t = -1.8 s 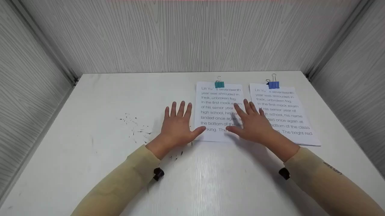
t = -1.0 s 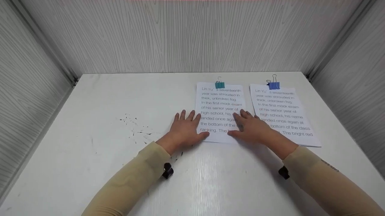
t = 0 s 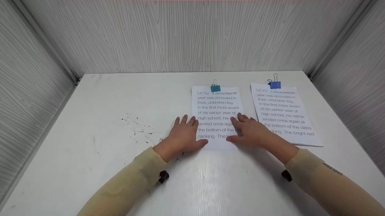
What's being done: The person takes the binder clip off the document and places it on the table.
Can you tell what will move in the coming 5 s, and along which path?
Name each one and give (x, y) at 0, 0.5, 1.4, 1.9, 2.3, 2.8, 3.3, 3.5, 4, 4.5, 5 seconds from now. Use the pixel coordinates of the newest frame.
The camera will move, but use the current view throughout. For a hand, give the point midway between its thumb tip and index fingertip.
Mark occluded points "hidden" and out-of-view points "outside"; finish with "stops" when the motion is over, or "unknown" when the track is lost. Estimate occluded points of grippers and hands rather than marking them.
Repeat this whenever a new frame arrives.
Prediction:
white printed paper stack: (218, 116) (215, 125) (211, 139) stops
teal binder clip: (215, 88) (211, 95) (206, 106) stops
left hand: (200, 127) (196, 138) (192, 155) stops
right hand: (227, 125) (224, 135) (221, 150) (223, 141) (228, 107) (227, 100) (226, 104) stops

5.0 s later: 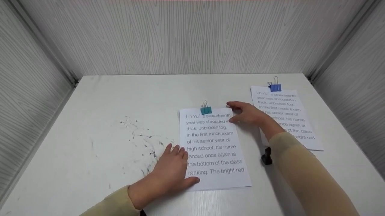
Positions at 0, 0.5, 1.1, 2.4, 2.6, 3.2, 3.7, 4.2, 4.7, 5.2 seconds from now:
left hand: (191, 161) (191, 161) (191, 161) (190, 161) (191, 155) (192, 99) (194, 90) (199, 91) stops

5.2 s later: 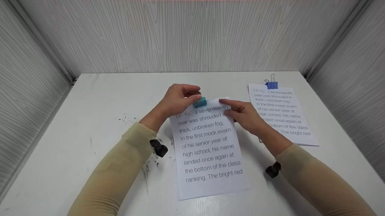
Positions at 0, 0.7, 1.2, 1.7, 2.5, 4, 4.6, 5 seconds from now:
white printed paper stack: (208, 146) (208, 142) (209, 139) (209, 139) (210, 139) (209, 140) (207, 137) (195, 133)
teal binder clip: (200, 103) (171, 97) (140, 103) (125, 115) (118, 122) stops
left hand: (198, 90) (167, 86) (135, 92) (122, 102) (115, 108) (188, 134) (189, 142) (178, 138)
right hand: (219, 104) (220, 100) (222, 100) (221, 100) (221, 101) (225, 136) (223, 138) (211, 133)

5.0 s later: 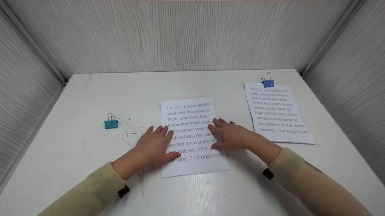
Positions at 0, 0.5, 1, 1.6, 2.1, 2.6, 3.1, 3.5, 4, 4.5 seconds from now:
white printed paper stack: (191, 134) (171, 135) (160, 140) (152, 143) (156, 142) stops
left hand: (174, 139) (153, 141) (141, 146) (134, 149) (150, 137) (209, 125) (239, 128) (253, 136) (258, 142) (258, 143)
right hand: (208, 134) (188, 133) (176, 137) (169, 138) (208, 121) (266, 113) (278, 120) (277, 123) stops

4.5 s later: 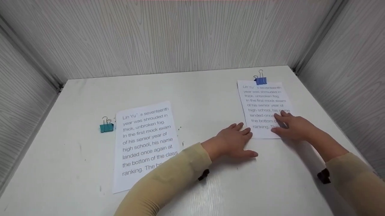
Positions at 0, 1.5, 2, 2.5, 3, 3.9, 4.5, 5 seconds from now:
white printed paper stack: (268, 108) (238, 118) (226, 123) (216, 129) (208, 133) stops
blue binder clip: (261, 80) (233, 87) (221, 91) (211, 95) (204, 98) stops
left hand: (252, 140) (219, 155) (206, 162) (197, 170) (193, 157) (179, 94) (181, 99) (187, 99)
right hand: (270, 119) (242, 130) (231, 137) (222, 143) (215, 147) stops

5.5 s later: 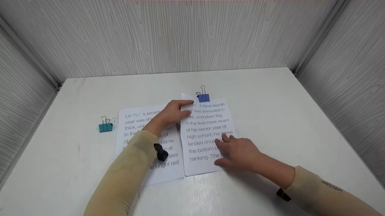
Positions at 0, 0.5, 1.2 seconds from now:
blue binder clip: (203, 98) (204, 97) (208, 91)
right hand: (213, 148) (214, 148) (231, 95)

